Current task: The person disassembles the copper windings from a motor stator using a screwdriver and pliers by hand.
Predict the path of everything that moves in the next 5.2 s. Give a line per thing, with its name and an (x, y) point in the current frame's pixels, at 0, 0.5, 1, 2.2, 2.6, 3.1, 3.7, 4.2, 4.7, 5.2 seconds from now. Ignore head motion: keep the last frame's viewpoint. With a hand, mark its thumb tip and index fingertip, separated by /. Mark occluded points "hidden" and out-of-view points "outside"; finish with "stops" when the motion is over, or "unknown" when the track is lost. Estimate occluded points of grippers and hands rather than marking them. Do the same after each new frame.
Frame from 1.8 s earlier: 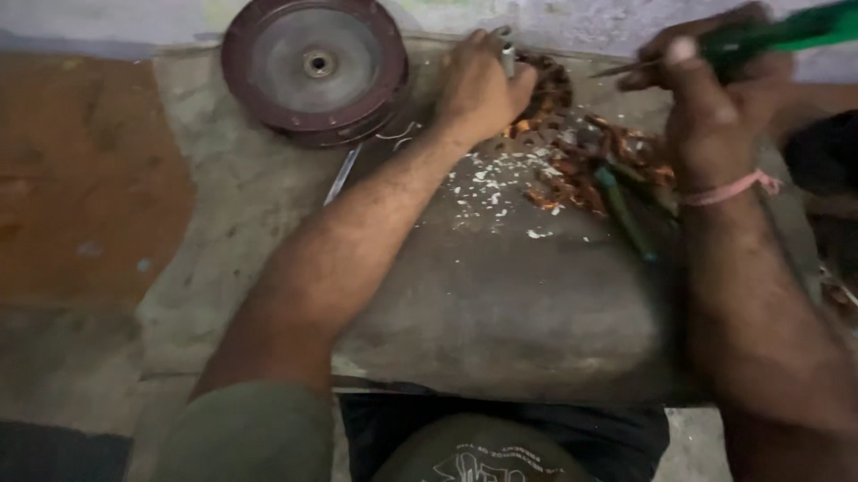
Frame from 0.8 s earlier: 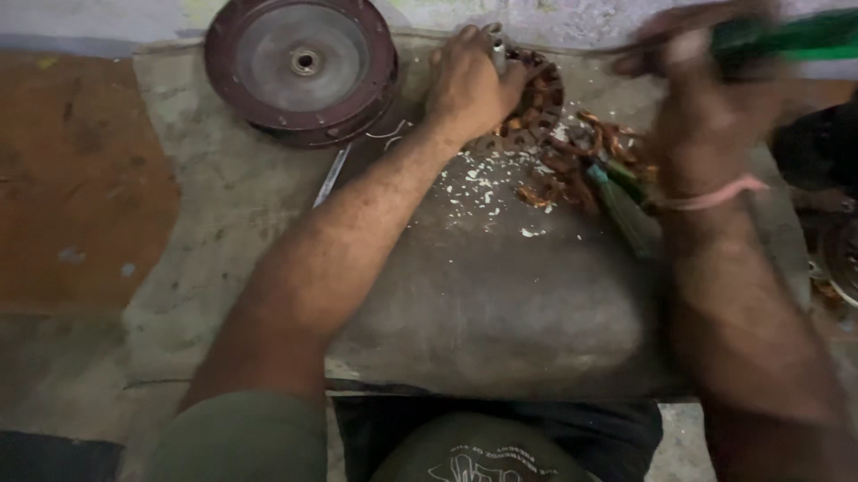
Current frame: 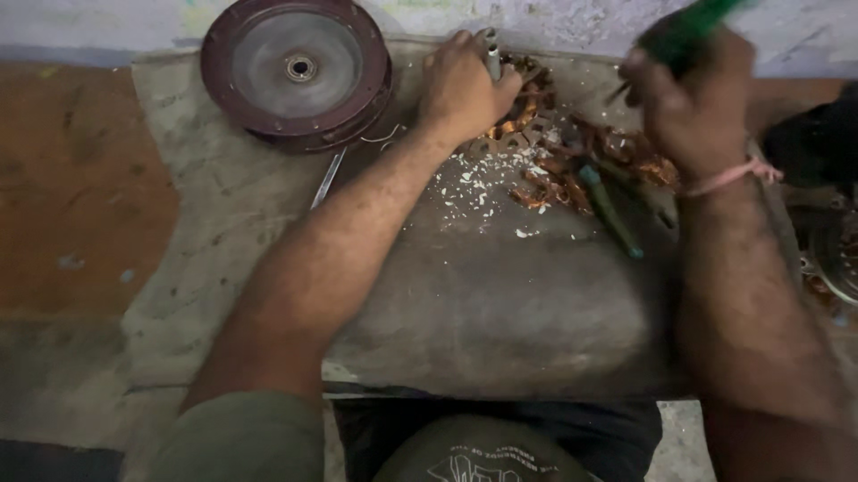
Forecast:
motor stator with copper windings and shaft: (519, 102) (520, 112) (511, 109) (547, 72) (540, 66) (540, 59) (545, 62) (541, 64) (548, 62) (552, 60)
green-handled screwdriver: (673, 40) (597, 86) (691, 89) stops
left hand: (509, 74)/(492, 50) (539, 75)/(518, 19) (525, 49)/(486, 65) (546, 93)/(559, 29) (543, 78)/(555, 33) (536, 72)/(549, 40) (536, 73)/(550, 39) (537, 64)/(547, 27) (537, 69)/(567, 10) (552, 73)/(579, 12)
right hand: (632, 52)/(632, 51) (626, 92)/(636, 74) (564, 145)/(558, 81) (574, 88)/(588, 34) (581, 90)/(608, 40) (570, 73)/(583, 71) (567, 92)/(609, 56) (606, 34)/(612, 37) (599, 67)/(602, 32) (590, 76)/(597, 56)

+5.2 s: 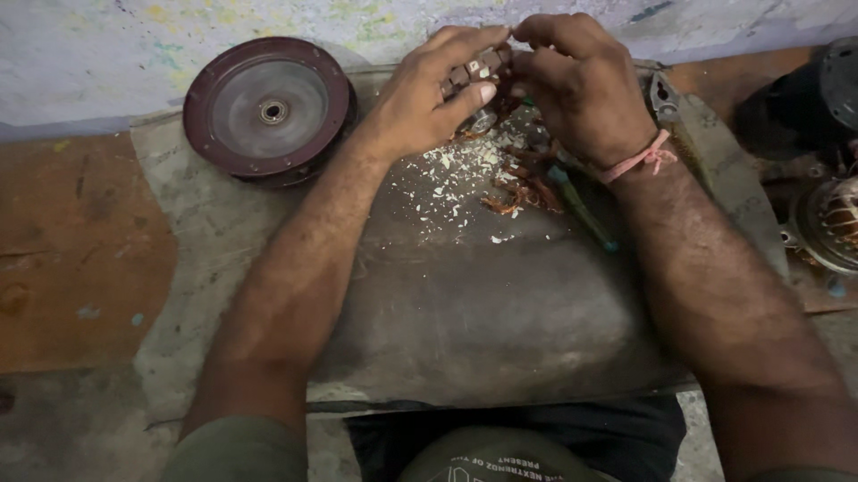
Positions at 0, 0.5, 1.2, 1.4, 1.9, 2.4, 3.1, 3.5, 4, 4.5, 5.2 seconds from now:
motor stator with copper windings and shaft: (483, 78) (482, 83) (473, 88) (475, 92) (488, 112) (473, 108) (478, 114) (480, 114) (484, 122) stops
green-handled screwdriver: (536, 99) (536, 99) (536, 99) (536, 99) (536, 99) (536, 99) (598, 29) (538, 137) (525, 174) (499, 173) (538, 181)
left hand: (484, 89)/(499, 31) (482, 62)/(496, 30) (455, 52)/(475, 27) (455, 52)/(476, 15) (457, 64)/(456, 73) (464, 64)/(443, 51) (469, 100)/(459, 97) (467, 99)/(447, 77) (472, 98)/(462, 52) stops
right hand: (522, 87)/(523, 68) (517, 75)/(528, 58) (537, 126)/(546, 95) (544, 56)/(560, 21) (523, 89)/(521, 61) (603, 105)/(591, 96) (595, 40)/(602, 15) (525, 116)/(547, 121) (531, 159)/(542, 152) (516, 161)/(507, 155) (534, 163)/(540, 153)

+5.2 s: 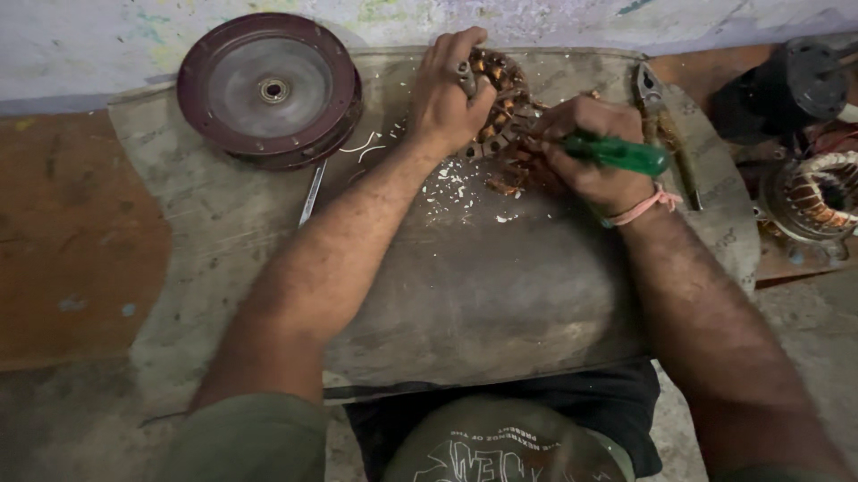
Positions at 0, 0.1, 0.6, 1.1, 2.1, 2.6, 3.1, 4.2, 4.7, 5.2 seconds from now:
motor stator with copper windings and shaft: (493, 102) (493, 102) (492, 100) (497, 101) (496, 108) (499, 103) (516, 110) (504, 107) (488, 62) (502, 75)
green-handled screwdriver: (598, 150) (592, 157) (627, 133) (563, 160) (645, 116) (632, 56) (612, 77) (611, 74) hidden hidden
left hand: (480, 83)/(479, 32) (481, 82)/(481, 32) (479, 82)/(480, 33) (482, 86)/(486, 34) (490, 84)/(483, 23) (496, 76)/(474, 22) (518, 89)/(501, 58) (491, 144)/(527, 101) (485, 72)/(493, 44) (492, 48)/(493, 16)
right hand: (550, 143)/(558, 134) (545, 147)/(552, 139) (566, 136)/(575, 126) (533, 150)/(535, 143) (584, 101)/(597, 94) (621, 92)/(644, 68) (610, 104)/(626, 84) (607, 83)/(628, 84) (531, 46)/(522, 14) (543, 41)/(532, 22)

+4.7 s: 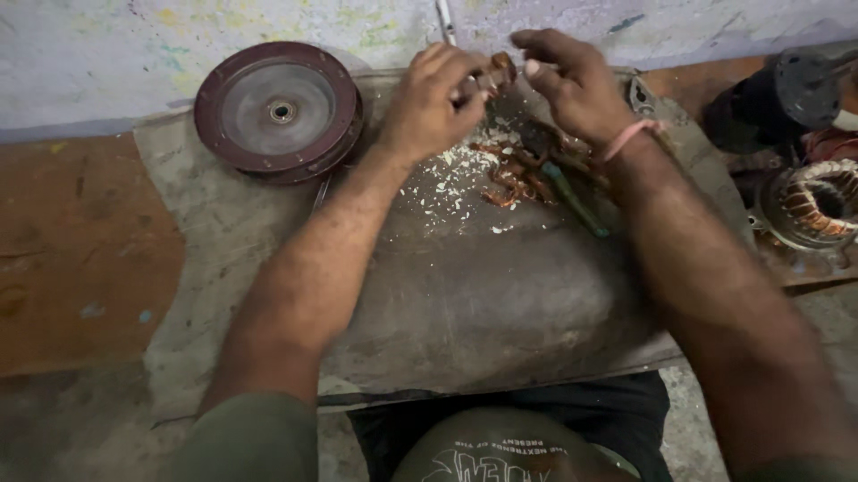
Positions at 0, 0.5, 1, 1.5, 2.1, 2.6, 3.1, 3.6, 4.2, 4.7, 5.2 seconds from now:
motor stator with copper windings and shaft: (485, 83) (497, 94) (504, 98) (503, 95) (495, 88) (500, 90) stops
left hand: (482, 92)/(489, 66) (487, 70)/(487, 42) (501, 84)/(508, 50) (495, 76)/(503, 55) (496, 75)/(506, 45) (502, 81)/(512, 42) (500, 77)/(509, 54) (504, 80)/(511, 63) (497, 78)/(506, 56) (487, 72)/(494, 49) (484, 72)/(489, 49)
right hand: (525, 67)/(516, 38) (534, 63)/(524, 45) (543, 65)/(531, 52) (540, 58)/(531, 44) (520, 72)/(524, 59) (521, 91)/(534, 78) (522, 87)/(545, 78) (524, 97)/(546, 83) (534, 89)/(532, 75) (570, 46)/(580, 56) (562, 51)/(550, 79)

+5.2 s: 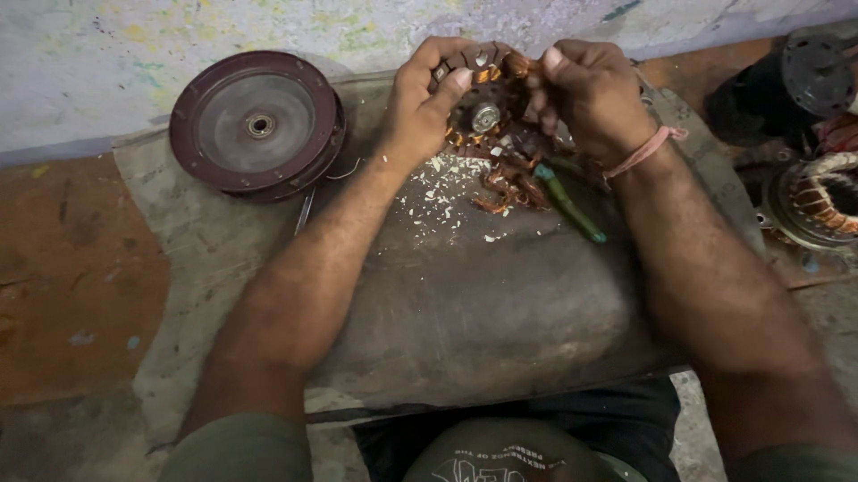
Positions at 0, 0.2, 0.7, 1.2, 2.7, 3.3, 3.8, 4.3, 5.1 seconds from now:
motor stator with copper windings and shaft: (485, 99) (481, 99) (478, 102) (478, 120) (459, 87) (465, 89) (457, 85) (461, 85) (487, 111)
green-handled screwdriver: hidden (611, 101) (611, 101) (611, 101) (611, 101) (611, 101) (611, 101) (611, 101) (593, 76)
left hand: (466, 76)/(470, 51) (464, 78)/(466, 52) (436, 62)/(437, 82) (461, 61)/(457, 92) (427, 49)/(472, 37) (447, 38)/(483, 36) (402, 49)/(441, 55) (401, 54)/(434, 64) (480, 86)/(467, 87)
right hand: (547, 49)/(537, 80) (574, 51)/(557, 23) (529, 96)/(529, 67) (555, 94)/(563, 47) (487, 116)/(490, 88) (486, 119)/(492, 89) (487, 120)/(490, 90) (490, 101)/(508, 86) (610, 104)/(622, 88)

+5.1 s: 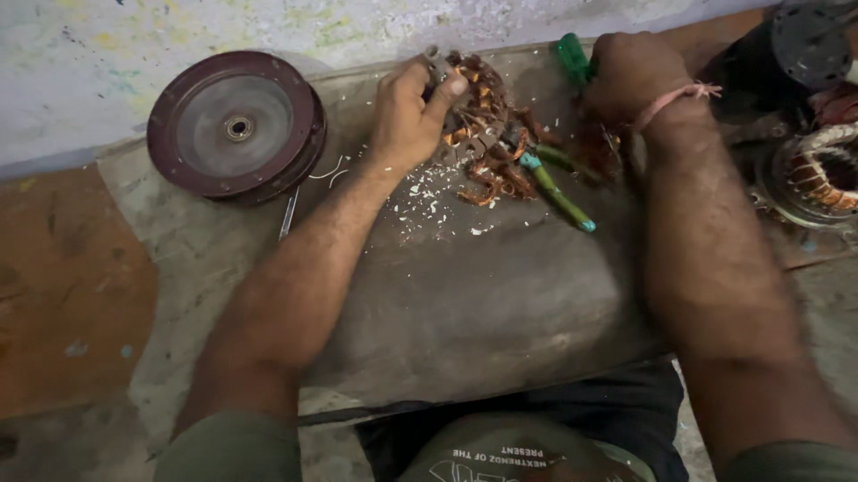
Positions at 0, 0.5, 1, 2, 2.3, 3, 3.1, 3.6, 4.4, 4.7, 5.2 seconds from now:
motor stator with copper windings and shaft: (466, 104) (469, 111) (476, 109) (479, 110) (484, 109) (478, 109) (479, 111) (485, 109) (484, 112) stops
green-handled screwdriver: (575, 64) (579, 75) (611, 25) (551, 178) (567, 164) (567, 161) (558, 169) (528, 131) (568, 156) (536, 158) (584, 138)
left hand: (458, 79)/(445, 81) (475, 99)/(443, 50) (476, 102)/(442, 47) (476, 100)/(461, 57) (478, 101)/(459, 71) (476, 102)/(458, 73) (476, 103)/(461, 60) (480, 105)/(455, 71) (480, 106)/(458, 102) (480, 106)/(456, 82) (479, 108)/(465, 71)
right hand: (593, 93)/(605, 76) (595, 101)/(606, 70) (620, 14)/(620, 3) (520, 158)/(524, 150) (526, 147)/(535, 140) (523, 144)/(529, 137) (515, 148)/(523, 140) (510, 148)/(504, 141) (517, 145)/(530, 141) (501, 151)/(510, 149) (540, 130)/(554, 130)

